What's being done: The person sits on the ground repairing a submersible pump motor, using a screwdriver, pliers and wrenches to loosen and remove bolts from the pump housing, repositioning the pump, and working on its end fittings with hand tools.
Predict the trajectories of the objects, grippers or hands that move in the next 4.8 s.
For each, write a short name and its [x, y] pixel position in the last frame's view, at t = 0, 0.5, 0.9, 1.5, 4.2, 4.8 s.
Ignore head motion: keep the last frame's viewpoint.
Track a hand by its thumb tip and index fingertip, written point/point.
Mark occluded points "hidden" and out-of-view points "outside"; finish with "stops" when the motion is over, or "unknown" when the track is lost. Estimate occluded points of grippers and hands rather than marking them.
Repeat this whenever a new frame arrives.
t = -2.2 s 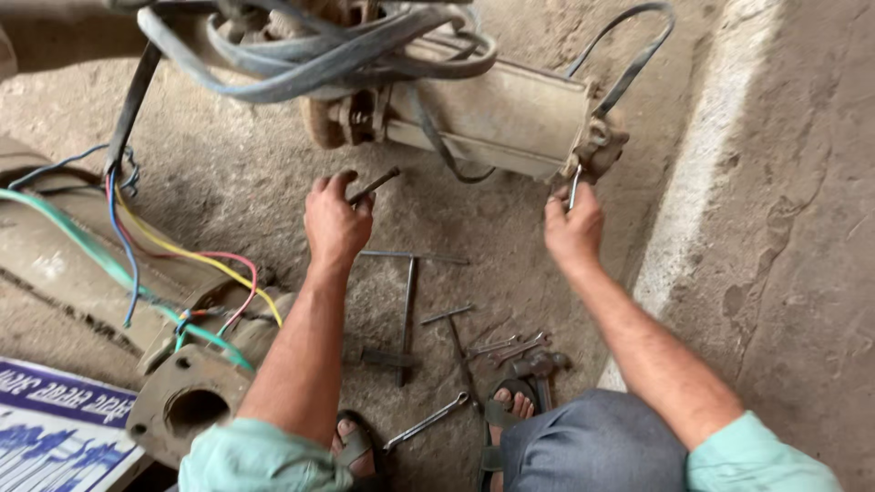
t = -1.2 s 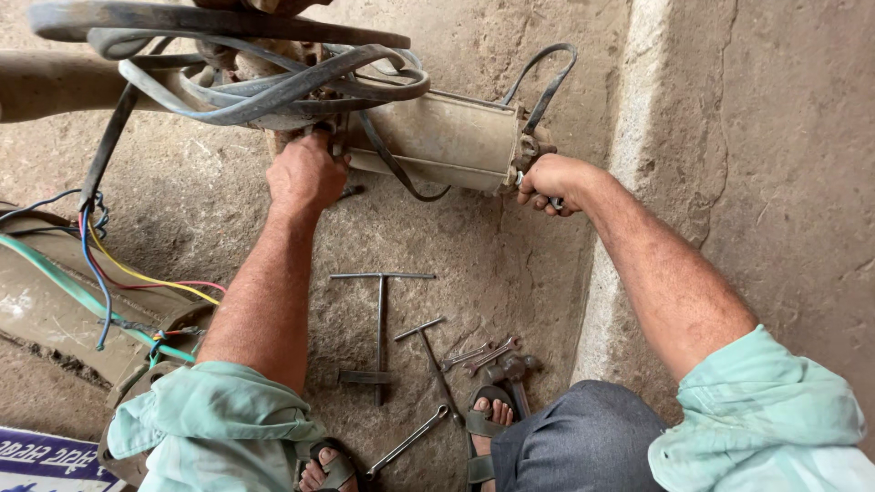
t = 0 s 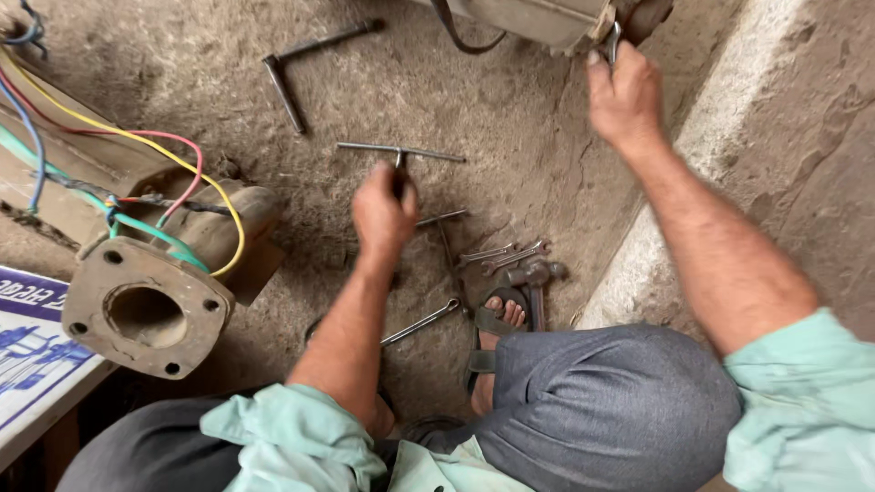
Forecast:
small silver open-end spanner: [614, 45] [654, 78] [634, 69] [649, 66] hidden hidden
left hand: [409, 182]/[399, 178] [461, 259]/[460, 245] [453, 363]/[444, 361] [440, 463]/[438, 456] outside outside
right hand: [593, 55]/[598, 78] [651, 84]/[636, 88] [623, 53]/[607, 63] [630, 47]/[621, 57] unknown

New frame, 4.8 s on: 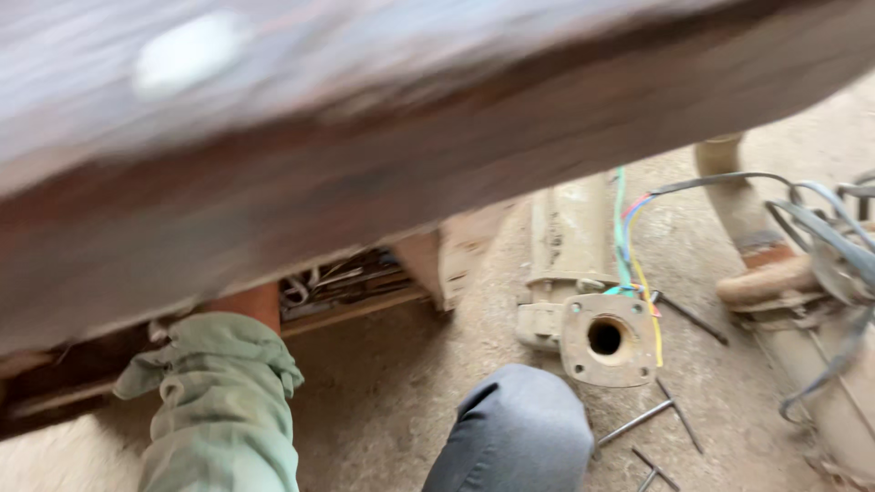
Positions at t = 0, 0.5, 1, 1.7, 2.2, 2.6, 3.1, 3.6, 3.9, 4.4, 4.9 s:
small silver open-end spanner: hidden outside outside outside outside outside outside outside outside [748, 320] [758, 318]
left hand: [221, 85]/[189, 56] [202, 95]/[174, 77] [171, 217]/[163, 206] outside outside outside outside outside outside [741, 318]/[721, 325] [756, 315]/[736, 324]

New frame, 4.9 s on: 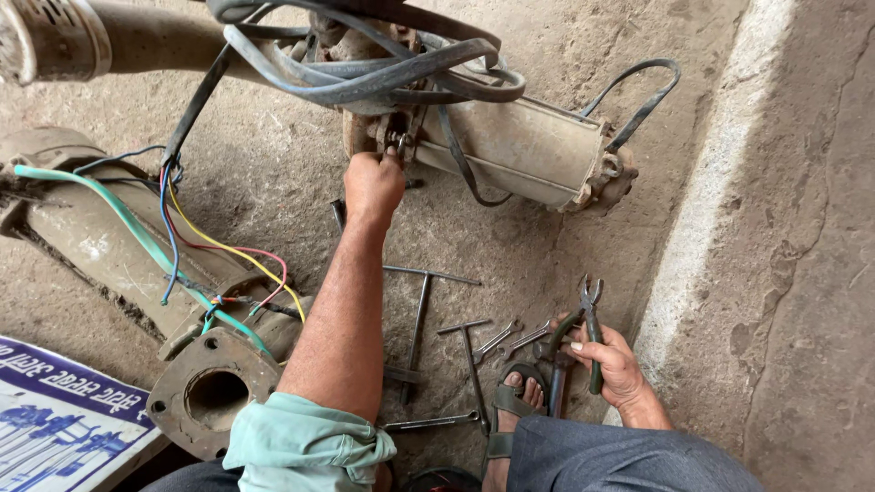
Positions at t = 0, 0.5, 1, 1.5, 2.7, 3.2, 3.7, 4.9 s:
small silver open-end spanner: [399, 148] [396, 153] [393, 147] [390, 146] [385, 147] [385, 149] [385, 150] [376, 143]
green-handled pliers: [589, 324] [587, 321] [581, 313] [599, 271] [569, 245] [556, 246] [590, 248] [576, 243]
left hand: [391, 150]/[396, 167] [387, 157]/[394, 177] [388, 150]/[394, 168] [388, 147]/[389, 162] [385, 158]/[388, 171] [374, 151]/[366, 168] [385, 153]/[386, 174] [382, 152]/[371, 176]
right hand: [580, 343]/[570, 333] [568, 347]/[568, 330] [564, 346]/[559, 319] [585, 313]/[576, 280] [543, 279]/[550, 269] [533, 274]/[541, 261] [577, 285]/[564, 259] [552, 275]/[561, 267]

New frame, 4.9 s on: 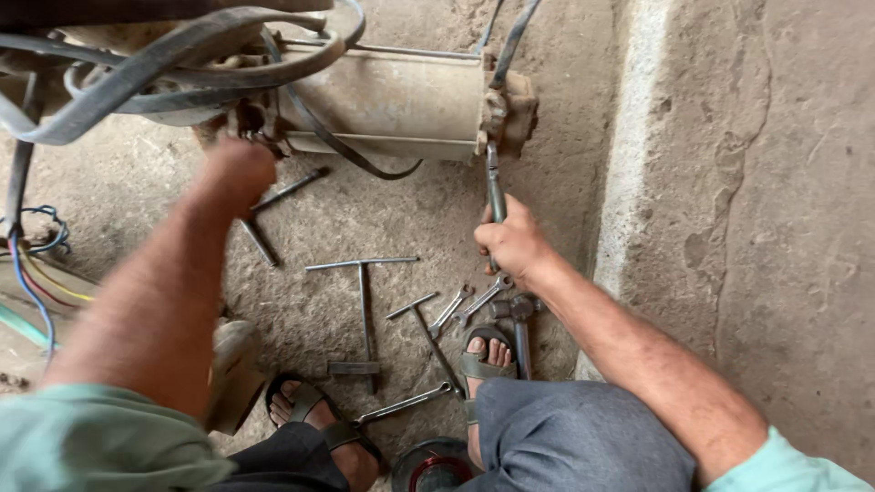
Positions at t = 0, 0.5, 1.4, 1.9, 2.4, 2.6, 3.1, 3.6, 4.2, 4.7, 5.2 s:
small silver open-end spanner: [256, 137] [257, 142] [276, 154] [282, 154] [277, 150] [280, 148] [287, 148] [280, 151] [270, 149] [264, 150] hidden
left hand: [264, 146]/[266, 174] [259, 145]/[254, 174] [275, 166]/[289, 184] [281, 167]/[306, 195] [272, 165]/[284, 191] [277, 163]/[297, 190] [284, 163]/[305, 192] [278, 163]/[300, 204] [263, 158]/[267, 183] [257, 164]/[254, 171] [242, 144]/[238, 151]
right hand: [477, 232]/[486, 221] [489, 228]/[483, 205] [497, 219]/[486, 205] [500, 214]/[493, 207] [497, 209]/[494, 202] [501, 214]/[496, 204] [507, 217]/[500, 206] [499, 218]/[501, 211] [487, 219]/[493, 213] stops

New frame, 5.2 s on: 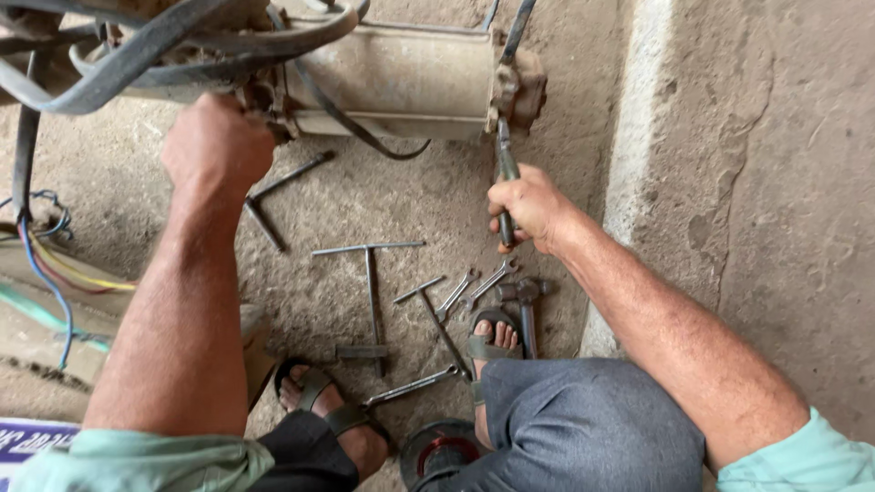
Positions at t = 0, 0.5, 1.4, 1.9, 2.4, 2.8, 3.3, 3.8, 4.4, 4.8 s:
small silver open-end spanner: hidden hidden hidden [282, 145] [283, 140] [282, 135] [274, 130] [265, 124] [282, 142] [262, 122]
left hand: [249, 124]/[244, 132] [254, 69]/[245, 75] [256, 106]/[276, 115] [282, 171]/[287, 158] [286, 165]/[290, 153] [283, 153]/[298, 174] [251, 98]/[252, 96] [253, 135]/[262, 139] [288, 169]/[285, 160] [261, 113]/[264, 110]
right hand: [492, 202]/[499, 195] [497, 199]/[502, 193] [515, 210]/[500, 192] [521, 201]/[503, 188] [507, 190]/[498, 186] [505, 204]/[502, 197] [494, 204]/[497, 199] [506, 211]/[493, 193] [505, 197]/[498, 191] [497, 210]/[500, 200]

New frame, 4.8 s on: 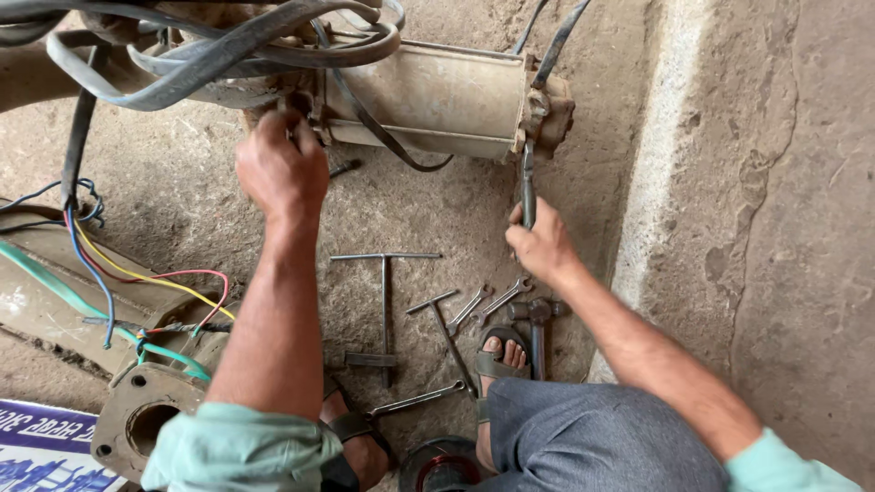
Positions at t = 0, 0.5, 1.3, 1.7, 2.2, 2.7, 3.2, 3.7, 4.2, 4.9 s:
small silver open-end spanner: [297, 130] [310, 150] [307, 151] [313, 146] [320, 139] [306, 131] [311, 132] [315, 143] [309, 134] [307, 148]
green-handled pliers: [528, 191] [536, 197] [544, 186] [547, 190] [552, 187] [530, 200] [527, 198] [538, 197] [520, 196] [530, 202]
left hand: [297, 121]/[299, 118] [313, 181]/[307, 161] [307, 185]/[297, 169] [315, 183]/[305, 166] [324, 168]/[312, 150] [297, 148]/[303, 156] [314, 147]/[308, 165] [325, 153]/[318, 170] [319, 146]/[301, 163] [319, 156]/[305, 171]
right hand: [516, 230]/[519, 219] [526, 241]/[516, 214] [540, 227]/[530, 212] [542, 231]/[533, 214] [554, 226]/[544, 214] [511, 233]/[514, 224] [508, 238]/[504, 214] [511, 236]/[522, 227] [500, 227]/[508, 213] [511, 239]/[515, 228]

